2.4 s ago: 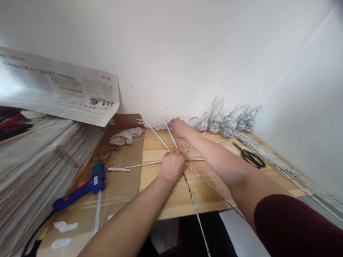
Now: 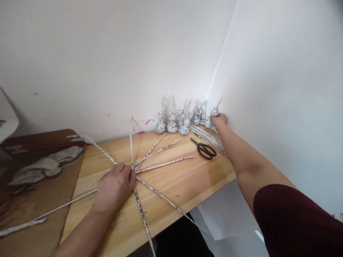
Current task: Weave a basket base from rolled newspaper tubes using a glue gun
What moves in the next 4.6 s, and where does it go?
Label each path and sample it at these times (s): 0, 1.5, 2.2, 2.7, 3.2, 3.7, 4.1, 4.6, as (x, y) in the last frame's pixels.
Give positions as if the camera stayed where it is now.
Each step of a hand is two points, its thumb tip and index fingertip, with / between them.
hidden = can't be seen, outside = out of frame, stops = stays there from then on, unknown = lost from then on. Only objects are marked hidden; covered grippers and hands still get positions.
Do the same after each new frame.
star-shaped newspaper tube basket base: (133, 170) (133, 172) (134, 177) (135, 176) (138, 175) stops
left hand: (133, 169)/(129, 176) (130, 174)/(130, 176) (130, 180)/(136, 180) (128, 179)/(134, 181) (132, 182)/(136, 182) (131, 180)/(138, 177) (133, 180)/(140, 175) (134, 180)/(140, 171)
right hand: (210, 117)/(214, 117) (184, 168)/(187, 177) unknown

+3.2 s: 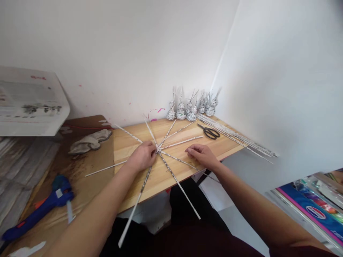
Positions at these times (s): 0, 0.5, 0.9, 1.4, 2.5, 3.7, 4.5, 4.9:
left hand: (155, 153)/(158, 154) (155, 152)/(159, 151) (156, 151)/(160, 150) (157, 152)/(160, 146) (155, 152)/(158, 146) (156, 151)/(158, 149) (150, 146)/(155, 144) (155, 150)/(157, 147)
right hand: (188, 150)/(187, 153) (190, 149)/(190, 151) (182, 154)/(183, 157) (176, 153)/(176, 156) (175, 151)/(177, 155) (178, 148)/(178, 154) (178, 146)/(178, 151) (179, 146)/(180, 151)

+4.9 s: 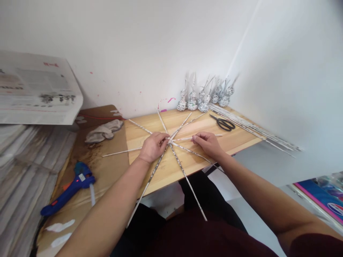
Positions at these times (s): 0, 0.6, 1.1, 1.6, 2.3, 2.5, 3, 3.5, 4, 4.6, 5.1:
left hand: (168, 140)/(170, 138) (163, 143)/(170, 145) (163, 144)/(170, 145) (168, 143)/(170, 138) (169, 144)/(171, 136) (169, 144)/(171, 135) (169, 144)/(169, 136) (170, 146)/(169, 145) (165, 148)/(170, 145) stops
right hand: (193, 137)/(193, 142) (193, 139)/(193, 144) (192, 141)/(192, 145) (192, 141)/(191, 146) (191, 141)/(191, 145) (191, 141)/(190, 145) (190, 142)/(190, 146) (186, 159)/(187, 160) (186, 161)/(187, 163) (187, 149)/(187, 152) (175, 140)/(173, 140)

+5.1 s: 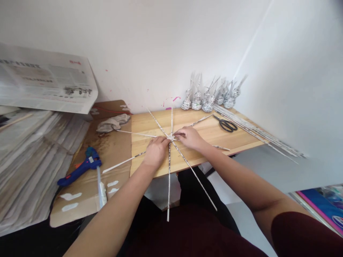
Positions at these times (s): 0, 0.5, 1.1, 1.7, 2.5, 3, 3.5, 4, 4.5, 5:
blue glue gun: (87, 164) (87, 164) (87, 164) (87, 164) (84, 166) (66, 97) (154, 45) (196, 118) (193, 126) (184, 130)
right hand: (176, 136)/(174, 136) (177, 137)/(174, 139) (122, 175)/(121, 180) (78, 191)/(103, 179) (29, 205)/(63, 187) (19, 108)/(31, 117) (140, 85)/(150, 81) (197, 120)/(190, 131) (190, 130)/(186, 131) (179, 136)/(186, 142)

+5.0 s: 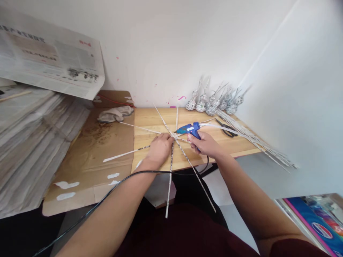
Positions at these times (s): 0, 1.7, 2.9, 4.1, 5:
blue glue gun: (191, 129) (187, 121) (85, 147) (85, 147) hidden
right hand: (186, 135)/(191, 142) (183, 125)/(185, 133) (68, 207)/(73, 189) (181, 146)/(177, 147) (253, 139)/(255, 141)

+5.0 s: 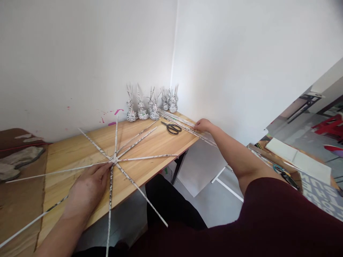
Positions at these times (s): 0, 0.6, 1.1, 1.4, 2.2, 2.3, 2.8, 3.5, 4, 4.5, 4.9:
single long rolled newspaper tube: hidden hidden hidden hidden hidden hidden (197, 131) (198, 126) (181, 92) (163, 91) (163, 102)
right hand: (193, 128)/(195, 129) (201, 127)/(202, 128) (208, 136)/(211, 137) (207, 140)/(210, 140) (205, 133)/(205, 133) (198, 132)/(198, 133) (192, 129)/(192, 129) (196, 126)/(196, 126) (160, 126)/(163, 123) (139, 133)/(142, 131) (133, 134)/(137, 134)

